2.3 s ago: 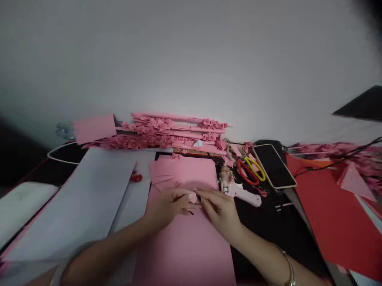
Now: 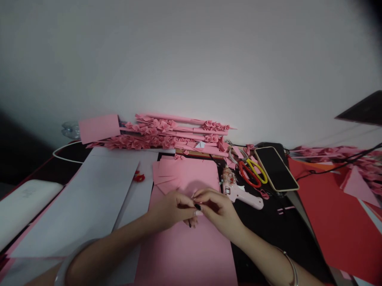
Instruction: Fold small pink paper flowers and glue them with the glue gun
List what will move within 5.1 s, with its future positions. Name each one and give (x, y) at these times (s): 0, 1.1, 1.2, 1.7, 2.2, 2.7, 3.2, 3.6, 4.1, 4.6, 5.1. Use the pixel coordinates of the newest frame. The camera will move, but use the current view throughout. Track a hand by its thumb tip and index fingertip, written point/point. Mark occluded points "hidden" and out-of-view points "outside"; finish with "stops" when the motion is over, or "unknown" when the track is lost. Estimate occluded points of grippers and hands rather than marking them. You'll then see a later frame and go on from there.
small folded pink paper flower: (198, 209) (200, 209) (199, 210) (197, 204) (194, 197) (194, 196) (196, 202) (195, 200) (193, 195) (194, 197) (200, 211)
left hand: (201, 213)/(197, 223) (203, 211)/(198, 220) (202, 212)/(197, 220) (198, 203)/(195, 214) (196, 196)/(195, 208) (197, 196)/(195, 206) (197, 203)/(196, 214) (195, 201)/(194, 214) (195, 195)/(195, 204) (197, 196)/(195, 208) (201, 211)/(199, 220)
right hand: (198, 204)/(196, 205) (206, 199)/(201, 205) (201, 202)/(206, 212) (207, 191)/(201, 201) (209, 193)/(194, 194) (205, 202)/(193, 193) (203, 199)/(193, 200) (203, 202)/(194, 200) (202, 207)/(191, 194) (205, 197)/(197, 196) (201, 203)/(206, 217)

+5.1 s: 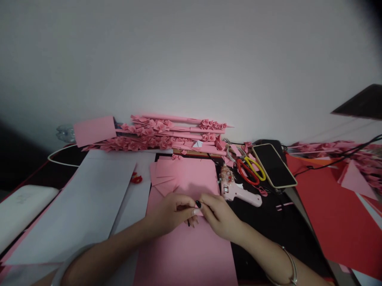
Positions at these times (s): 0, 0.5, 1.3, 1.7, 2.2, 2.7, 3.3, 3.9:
small folded pink paper flower: (199, 211) (196, 210) (194, 201) (194, 199) (195, 202) (193, 201) (196, 201) (194, 198)
left hand: (199, 211)/(198, 220) (194, 212)/(195, 217) (192, 200)/(191, 206) (192, 200)/(193, 203) (192, 202)/(194, 205) (190, 199)/(195, 203) (191, 204)/(193, 208) (190, 200)/(192, 203)
right hand: (199, 203)/(205, 217) (197, 204)/(201, 214) (202, 201)/(200, 199) (202, 200)/(199, 199) (201, 200)/(200, 202) (201, 199)/(201, 201) (200, 200)/(201, 205) (200, 199)/(198, 202)

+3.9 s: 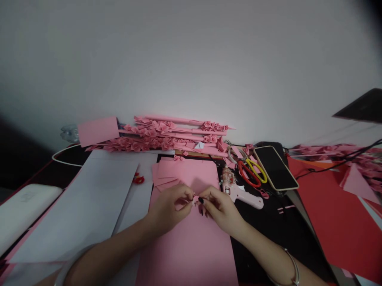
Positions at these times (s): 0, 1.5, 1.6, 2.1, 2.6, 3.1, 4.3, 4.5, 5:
small folded pink paper flower: (196, 199) (195, 201) (197, 202) (197, 207) (197, 206) (197, 206) (196, 202) (196, 203) (196, 207)
left hand: (191, 201)/(194, 204) (195, 203)/(191, 202) (196, 205)/(192, 205) (195, 210)/(192, 210) (192, 210)/(191, 211) (195, 211)/(193, 211) (196, 210)/(193, 208) (195, 211)/(193, 210) (196, 213)/(194, 212)
right hand: (202, 200)/(199, 203) (203, 198)/(199, 200) (204, 199)/(199, 197) (201, 202)/(208, 210) (201, 204)/(201, 214) (202, 205)/(200, 213) (203, 209)/(195, 215) (203, 210)/(196, 216) (202, 209)/(201, 219)

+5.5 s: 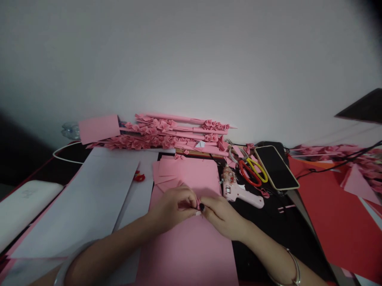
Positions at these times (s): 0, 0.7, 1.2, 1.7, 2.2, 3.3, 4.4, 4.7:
left hand: (198, 209)/(196, 212) (192, 207)/(195, 210) (191, 211)/(194, 212) (190, 211)/(194, 212) (191, 211)/(193, 213) (191, 207)/(189, 213) (195, 209)/(189, 213) (199, 211)/(196, 218)
right hand: (205, 209)/(204, 217) (203, 211)/(202, 217) (203, 213)/(201, 219) (203, 213)/(199, 218) (203, 214)/(201, 219) (202, 206)/(207, 215) (198, 204)/(207, 216) (199, 199)/(207, 218)

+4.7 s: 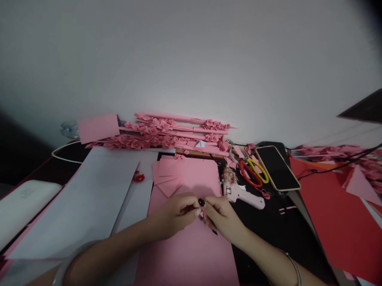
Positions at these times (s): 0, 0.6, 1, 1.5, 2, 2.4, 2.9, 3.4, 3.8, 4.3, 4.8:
small folded pink paper flower: (201, 213) (202, 213) (201, 213) (199, 210) (200, 212) (202, 212) (198, 206) (197, 203) (198, 205) (199, 208) (201, 205)
left hand: (198, 212)/(195, 219) (201, 211)/(198, 220) (202, 213)/(198, 220) (200, 212)/(195, 217) (203, 215)/(196, 219) (206, 210)/(197, 220) (197, 198)/(192, 213) (196, 197)/(192, 211) (195, 199)/(190, 212) (198, 203)/(192, 216) (199, 197)/(195, 219)
right hand: (199, 200)/(206, 219) (201, 198)/(206, 220) (200, 201)/(207, 220) (201, 202)/(206, 219) (199, 202)/(209, 219) (200, 203)/(210, 220) (201, 203)/(204, 217) (202, 204)/(195, 198) (203, 203)/(200, 206) (202, 203)/(206, 215) (206, 202)/(209, 214)

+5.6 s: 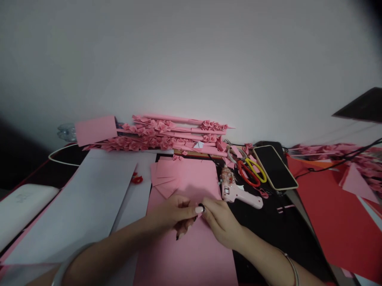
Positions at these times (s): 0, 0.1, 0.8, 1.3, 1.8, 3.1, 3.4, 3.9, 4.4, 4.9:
small folded pink paper flower: (199, 208) (199, 208) (198, 201) (196, 200) (196, 200) (195, 200) (192, 197) (183, 184) stops
pale pink glue gun: (236, 191) (236, 191) (236, 191) (236, 191) (236, 191) (236, 191) (236, 191) (235, 190) (234, 186) (244, 180)
left hand: (205, 207)/(192, 218) (204, 209)/(192, 218) (191, 201)/(189, 215) (191, 200)/(195, 202) (197, 206)/(192, 198) (195, 203)/(193, 197) (194, 198)/(191, 193) (186, 186)/(184, 180) (186, 185)/(186, 182) (189, 186)/(186, 183)
right hand: (202, 207)/(207, 220) (202, 205)/(207, 219) (202, 198)/(206, 214) (199, 198)/(204, 209) (201, 204)/(206, 214) (202, 201)/(205, 211) (204, 200)/(204, 207) (241, 192)/(235, 175) (240, 195)/(238, 185) (234, 185)/(230, 178)

